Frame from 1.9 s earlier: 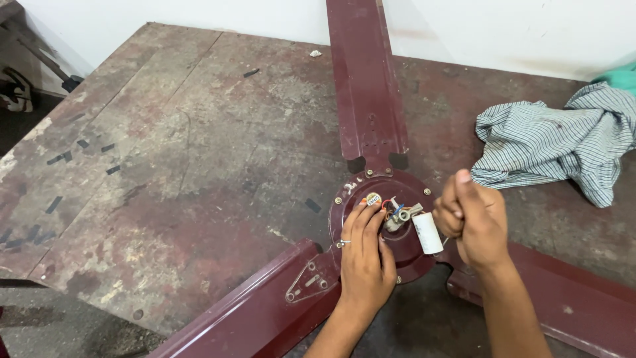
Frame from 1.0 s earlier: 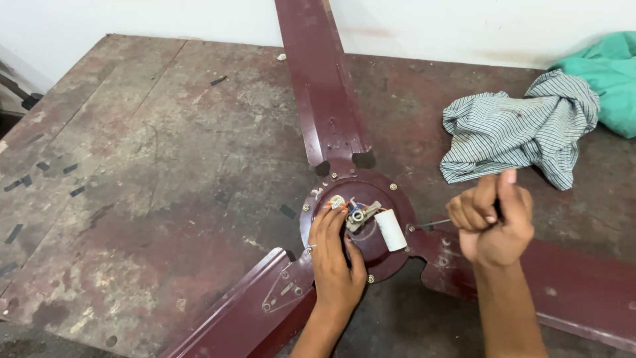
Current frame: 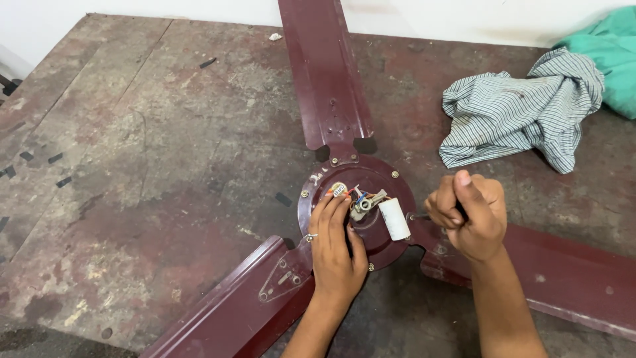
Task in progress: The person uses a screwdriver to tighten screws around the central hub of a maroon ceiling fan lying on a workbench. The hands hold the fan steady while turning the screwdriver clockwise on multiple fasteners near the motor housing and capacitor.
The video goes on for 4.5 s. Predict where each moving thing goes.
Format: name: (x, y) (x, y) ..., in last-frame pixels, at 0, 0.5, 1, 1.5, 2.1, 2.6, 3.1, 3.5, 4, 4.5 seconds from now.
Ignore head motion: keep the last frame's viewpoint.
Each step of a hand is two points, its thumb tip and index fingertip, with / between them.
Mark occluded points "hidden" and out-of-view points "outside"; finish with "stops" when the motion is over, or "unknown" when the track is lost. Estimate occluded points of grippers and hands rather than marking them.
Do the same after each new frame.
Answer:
black-handled screwdriver: (442, 213) (445, 204) (454, 204) (453, 207) (463, 205) (445, 201) (440, 204) (438, 204) (444, 204) (462, 204)
left hand: (349, 227)/(347, 199) (352, 228)/(348, 198) (353, 228)/(350, 199) (353, 228)/(348, 200) (354, 228)/(350, 198) (354, 229)/(350, 198) (356, 230)/(352, 198) (355, 233)/(351, 199) (356, 237)/(351, 202) (358, 241)/(350, 204)
right hand: (467, 173)/(460, 220) (497, 154)/(467, 193) (511, 153)/(476, 188) (511, 156)/(479, 194) (532, 162)/(497, 190) (495, 161)/(471, 189) (475, 165)/(458, 192) (483, 165)/(463, 194) (506, 167)/(470, 187) (517, 181)/(496, 191)

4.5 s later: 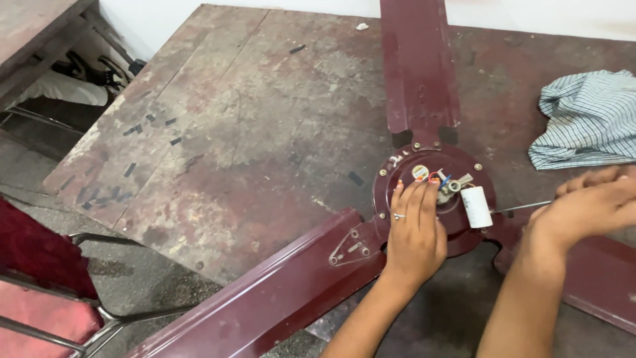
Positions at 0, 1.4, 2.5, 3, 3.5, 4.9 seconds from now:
black-handled screwdriver: (555, 202) (527, 186) (530, 170) (519, 177) (531, 180) (523, 128)
left hand: (435, 220)/(432, 181) (431, 218)/(428, 181) (429, 214)/(425, 179) (427, 214)/(424, 180) stops
right hand: (632, 181)/(602, 191) (589, 136)/(551, 171) (559, 123)/(550, 170) (579, 129)/(533, 168) (617, 130)/(571, 162) (528, 134)/(532, 94)

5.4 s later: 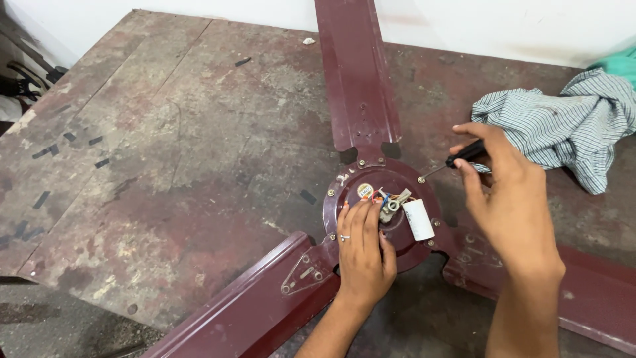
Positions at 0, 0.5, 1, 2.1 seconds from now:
black-handled screwdriver: (461, 156) (457, 167) (453, 161) (436, 163)
right hand: (460, 161)/(460, 126) (464, 174)/(454, 131) (452, 161)/(449, 139) (425, 156)/(445, 149)

